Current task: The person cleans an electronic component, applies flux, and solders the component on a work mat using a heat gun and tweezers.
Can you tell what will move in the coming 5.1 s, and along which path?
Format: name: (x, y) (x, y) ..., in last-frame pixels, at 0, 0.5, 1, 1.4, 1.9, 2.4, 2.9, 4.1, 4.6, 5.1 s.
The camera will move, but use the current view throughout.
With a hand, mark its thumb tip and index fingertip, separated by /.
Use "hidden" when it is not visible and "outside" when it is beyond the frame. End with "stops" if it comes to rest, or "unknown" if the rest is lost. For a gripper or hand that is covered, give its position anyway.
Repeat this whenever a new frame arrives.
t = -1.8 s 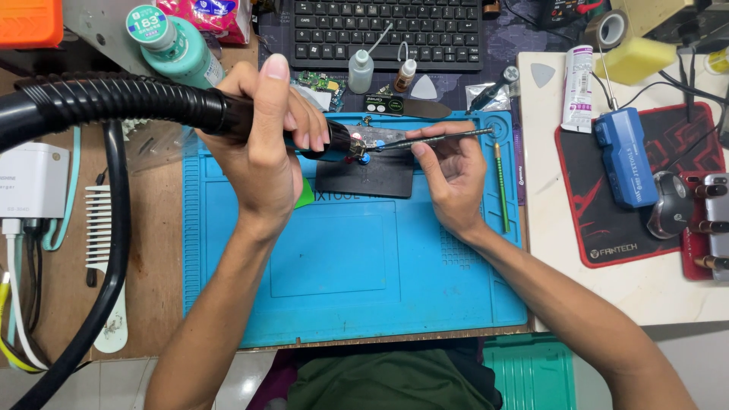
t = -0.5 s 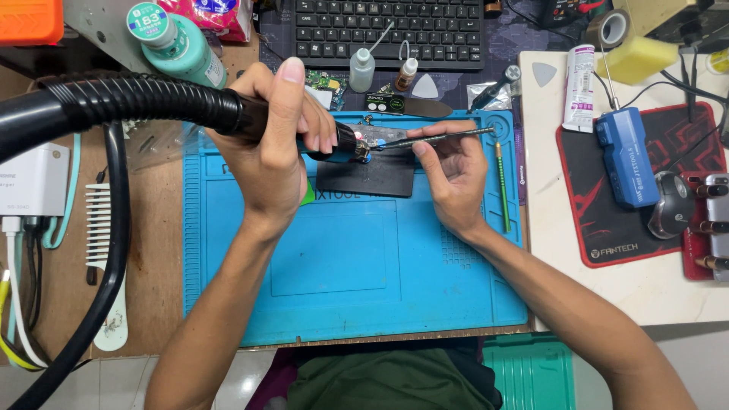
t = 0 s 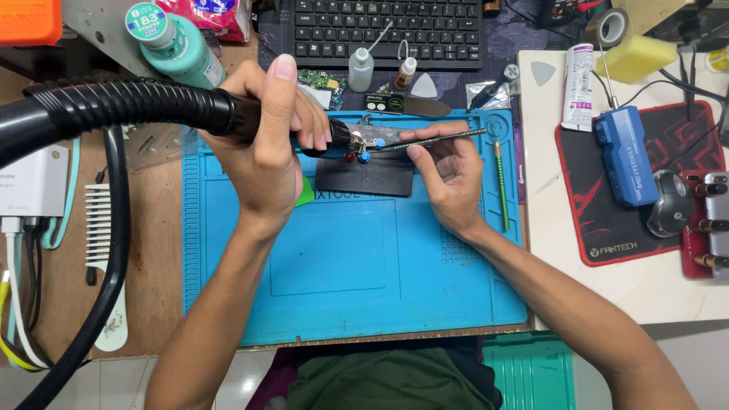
black hot air gun with hose: (273, 124) (268, 124) (268, 124) (267, 124) (283, 128) (276, 127) (269, 126) (257, 122) (278, 129) (264, 125)
left hand: (284, 63)/(289, 124) (281, 62)/(284, 125) (282, 63)/(282, 126) (283, 61)/(283, 125) (299, 69)/(297, 132) (288, 67)/(292, 129) (282, 63)/(282, 127) (268, 58)/(269, 122) (288, 68)/(293, 131) (270, 62)/(277, 124)

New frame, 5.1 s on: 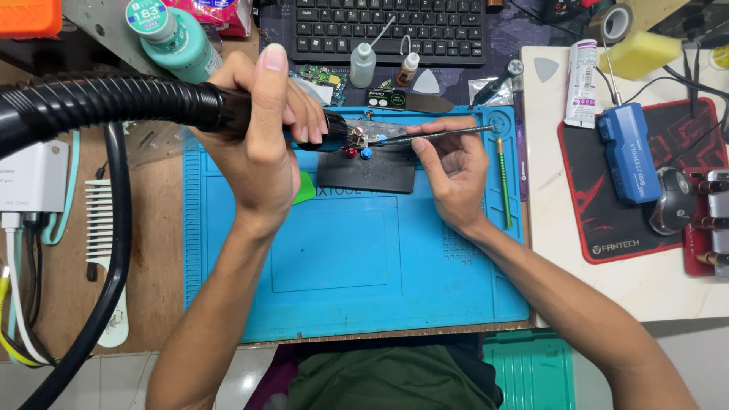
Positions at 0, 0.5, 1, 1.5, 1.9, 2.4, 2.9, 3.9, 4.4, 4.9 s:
left hand: (273, 54)/(279, 118) (280, 57)/(282, 119) (289, 60)/(291, 124) (285, 59)/(289, 120) (281, 57)/(286, 122) (285, 59)/(287, 125) (275, 57)/(277, 121) (285, 59)/(289, 121) (281, 58)/(285, 120) (289, 59)/(288, 120)

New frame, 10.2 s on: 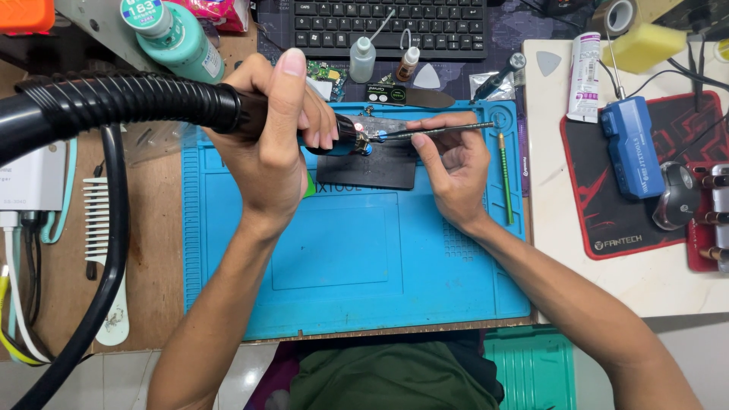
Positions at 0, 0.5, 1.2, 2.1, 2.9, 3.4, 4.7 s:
black hot air gun with hose: (281, 120) (276, 117) (276, 117) (274, 119) (265, 117) (282, 119) (281, 118)
left hand: (295, 59)/(295, 122) (292, 56)/(289, 120) (291, 58)/(292, 122) (289, 58)/(289, 120) (279, 52)/(281, 117) (298, 57)/(295, 122) (296, 57)/(293, 121)

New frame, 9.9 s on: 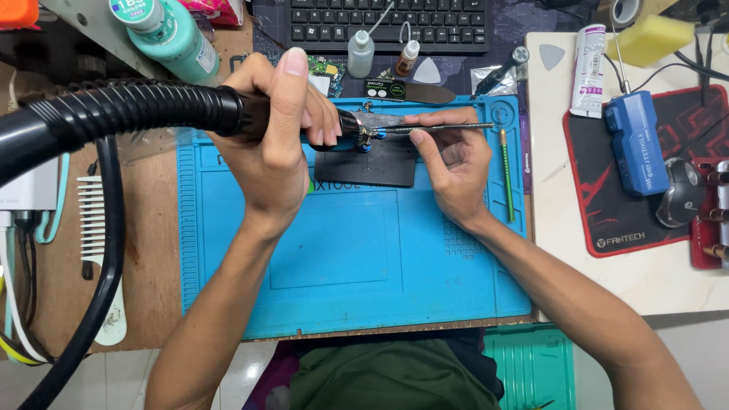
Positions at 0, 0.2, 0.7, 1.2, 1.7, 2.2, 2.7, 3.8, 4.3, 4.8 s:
black hot air gun with hose: (284, 118) (282, 118) (290, 114) (310, 122) (276, 97) (267, 72) (291, 119) (290, 121) (289, 121) (277, 118)
left hand: (297, 57)/(297, 121) (297, 57)/(296, 119) (308, 48)/(303, 115) (333, 59)/(311, 124) (266, 53)/(264, 66) (200, 65)/(241, 17) (310, 50)/(306, 119) (302, 55)/(302, 114) (301, 56)/(298, 116) (298, 53)/(288, 113)

